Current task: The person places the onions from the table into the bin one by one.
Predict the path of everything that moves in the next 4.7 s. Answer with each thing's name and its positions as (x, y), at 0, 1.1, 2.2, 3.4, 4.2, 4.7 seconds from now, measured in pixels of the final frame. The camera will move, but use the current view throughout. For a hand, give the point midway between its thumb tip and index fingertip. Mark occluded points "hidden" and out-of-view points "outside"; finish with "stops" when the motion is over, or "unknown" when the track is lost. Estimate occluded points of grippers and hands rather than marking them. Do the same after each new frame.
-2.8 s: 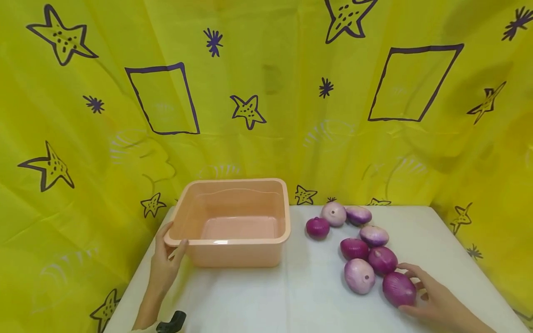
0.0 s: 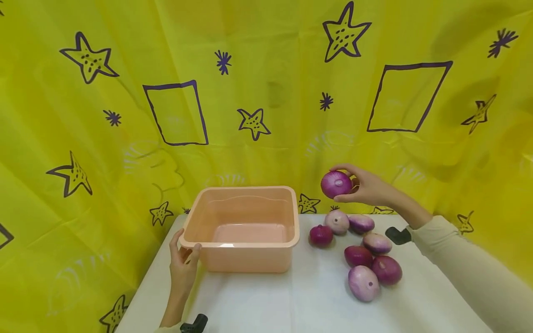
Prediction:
large magenta onion: (336, 184) (248, 188) (267, 230) stops
right hand: (337, 187) (248, 191) (258, 187) (358, 201) (384, 238) (379, 242)

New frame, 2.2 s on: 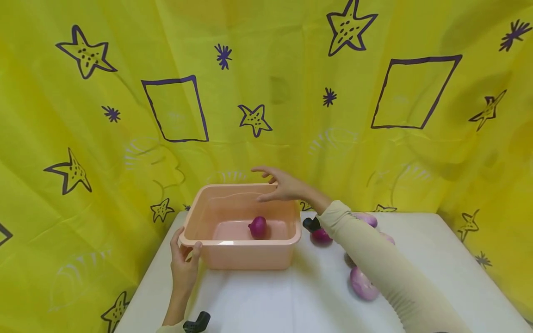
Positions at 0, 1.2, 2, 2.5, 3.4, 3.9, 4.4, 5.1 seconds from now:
flat purple and white onion: (388, 239) (388, 239) (379, 240) (378, 239) (384, 218) (377, 189) (361, 181) (296, 175)
right hand: (259, 185) (361, 200) (387, 237) (382, 241) (386, 221) (381, 194) (365, 185) (301, 178)

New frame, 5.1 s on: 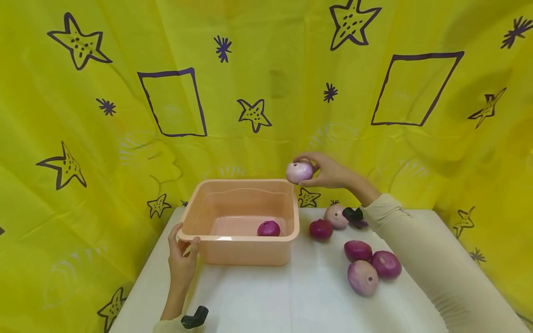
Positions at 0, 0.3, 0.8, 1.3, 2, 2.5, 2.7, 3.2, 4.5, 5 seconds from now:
flat purple and white onion: (300, 172) (273, 176) (251, 189) (230, 222) stops
flat purple and white onion: (360, 222) (360, 222) (360, 222) (360, 222) (360, 222) (360, 222) (360, 222) (360, 222) (361, 217) (364, 210)
right hand: (300, 175) (275, 180) (251, 192) (249, 192) (274, 184) (320, 184) (334, 187) (353, 195) (363, 215) (363, 211)

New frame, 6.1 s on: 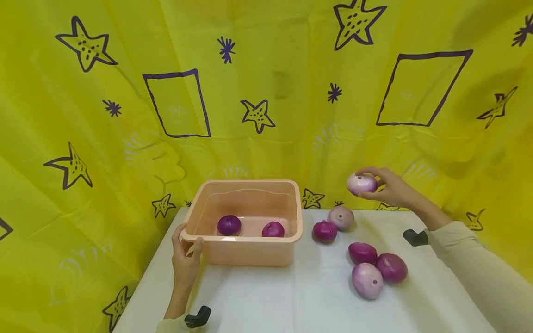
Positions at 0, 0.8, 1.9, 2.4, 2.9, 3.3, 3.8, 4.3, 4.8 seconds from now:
flat purple and white onion: (361, 184) (320, 178) (252, 186) (245, 192) (256, 230) stops
right hand: (362, 187) (322, 182) (252, 190) (245, 196) (245, 191) (257, 186) (295, 182) (317, 188) (330, 200)

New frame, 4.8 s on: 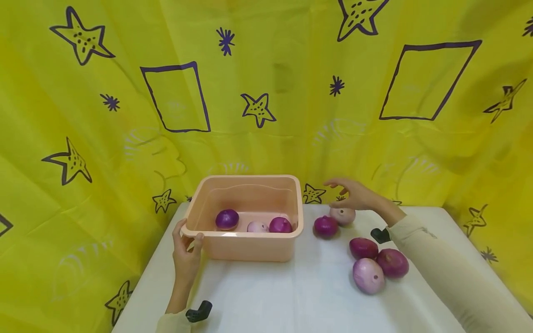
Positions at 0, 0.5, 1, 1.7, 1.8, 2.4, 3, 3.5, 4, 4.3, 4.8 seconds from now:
round pale pink onion: (342, 214) (342, 213) (342, 213) (343, 213) (343, 213) (343, 195) (339, 174) (331, 172) (296, 175) (271, 177) (252, 184)
right hand: (332, 196) (344, 210) (345, 213) (345, 213) (345, 212) (344, 195) (343, 175) (332, 173) (297, 175) (272, 178) (252, 185)

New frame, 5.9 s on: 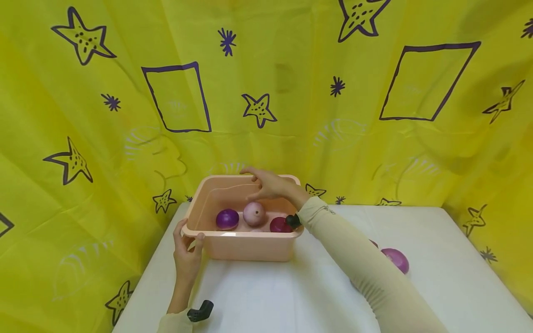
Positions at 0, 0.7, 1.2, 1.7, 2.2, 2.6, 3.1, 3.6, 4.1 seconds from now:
magenta onion: (396, 260) (396, 260) (396, 260) (396, 260) (396, 260) (393, 261) (390, 249) (390, 250) (384, 220)
right hand: (247, 186) (274, 187) (322, 202) (360, 219) (387, 241) (394, 259) (392, 250) (392, 249) (386, 220)

